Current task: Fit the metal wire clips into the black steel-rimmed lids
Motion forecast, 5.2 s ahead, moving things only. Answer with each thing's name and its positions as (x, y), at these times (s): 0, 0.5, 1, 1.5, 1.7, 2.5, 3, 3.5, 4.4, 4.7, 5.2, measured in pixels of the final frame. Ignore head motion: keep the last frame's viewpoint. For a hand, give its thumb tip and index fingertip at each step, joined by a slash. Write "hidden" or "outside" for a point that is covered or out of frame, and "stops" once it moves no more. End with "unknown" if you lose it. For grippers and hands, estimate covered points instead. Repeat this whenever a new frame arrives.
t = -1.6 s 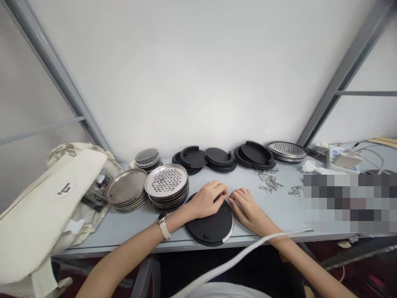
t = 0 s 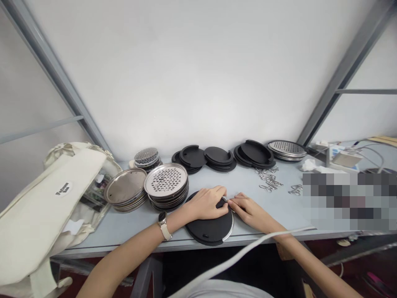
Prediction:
left hand: (226, 204)/(224, 199) (226, 205)/(222, 200) (222, 203)/(222, 202) (223, 202)/(217, 201) (224, 207)/(219, 206) (225, 206)/(226, 196) (225, 206)/(225, 201) (226, 206)/(227, 196) (229, 207)/(228, 193) stops

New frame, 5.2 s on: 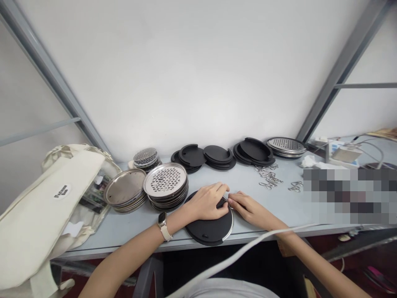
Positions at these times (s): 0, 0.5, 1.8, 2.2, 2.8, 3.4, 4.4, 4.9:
left hand: (227, 203)/(231, 193) (227, 203)/(229, 195) (227, 203)/(229, 197) (227, 203)/(229, 197) (227, 203)/(229, 197) (227, 203)/(230, 196) (225, 206)/(219, 204) (225, 211)/(221, 209)
right hand: (229, 201)/(229, 209) (229, 199)/(229, 208) (229, 200)/(228, 208) (228, 200)/(229, 209) (229, 199)/(228, 208) (229, 200)/(228, 208) (228, 199)/(231, 211) (228, 203)/(234, 216)

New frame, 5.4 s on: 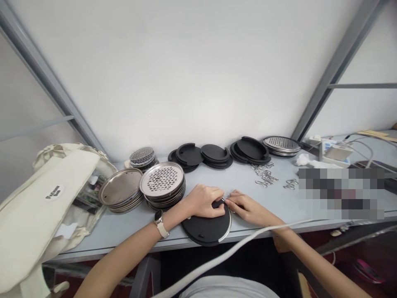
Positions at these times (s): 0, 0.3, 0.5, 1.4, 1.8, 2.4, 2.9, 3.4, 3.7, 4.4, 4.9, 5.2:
right hand: (226, 202)/(235, 215) (225, 202)/(235, 214) (225, 202)/(235, 214) (225, 201)/(237, 213) (225, 201)/(238, 211) (230, 194)/(240, 205) (227, 197)/(233, 208) (226, 202)/(238, 213) (226, 202)/(238, 213) (226, 201)/(234, 211) (227, 200)/(230, 211) (226, 200)/(229, 211)

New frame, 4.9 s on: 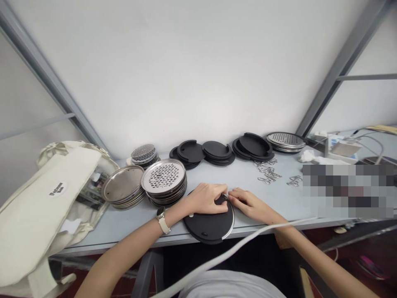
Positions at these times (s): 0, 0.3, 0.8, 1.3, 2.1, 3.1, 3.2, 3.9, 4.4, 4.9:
left hand: (226, 204)/(220, 199) (225, 204)/(224, 199) (225, 203)/(230, 200) (225, 203)/(228, 201) (225, 205)/(229, 200) (224, 205)/(229, 197) (225, 206)/(226, 197) (222, 201)/(222, 196) (224, 197)/(226, 191) (222, 190)/(223, 192)
right hand: (229, 197)/(232, 208) (228, 197)/(231, 208) (228, 198)/(237, 210) (228, 199)/(237, 211) (229, 199)/(236, 210) (230, 199)/(235, 209) (230, 199)/(239, 209) (234, 190)/(243, 200) (229, 194)/(230, 202) (228, 197)/(234, 207)

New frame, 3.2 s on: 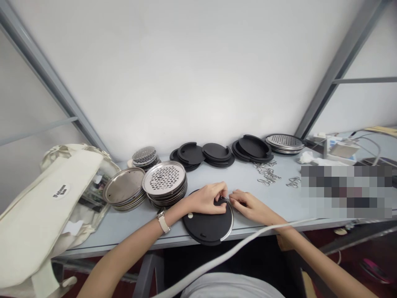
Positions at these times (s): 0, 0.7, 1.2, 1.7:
left hand: (225, 207)/(226, 198) (222, 203)/(222, 198) (223, 198)/(225, 192) (221, 192)/(223, 193)
right hand: (230, 200)/(238, 210) (234, 192)/(243, 202) (229, 195)/(230, 203) (228, 199)/(233, 208)

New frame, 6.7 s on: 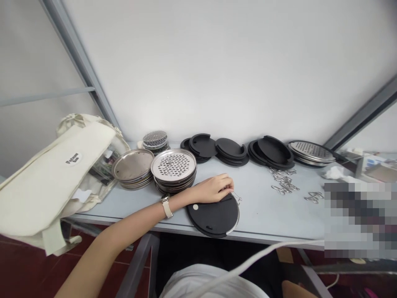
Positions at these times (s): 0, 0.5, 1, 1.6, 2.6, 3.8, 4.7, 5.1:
metal wire clip: (238, 199) (238, 199) (238, 199) (233, 191) (237, 187) (234, 193) (235, 198) (237, 201)
left hand: (233, 190)/(232, 193) (232, 190)/(232, 193) (232, 190)/(232, 192) (233, 189)/(232, 192) (229, 200)/(224, 196) (230, 200)/(223, 196) (229, 199)/(222, 196) (230, 195)/(224, 194)

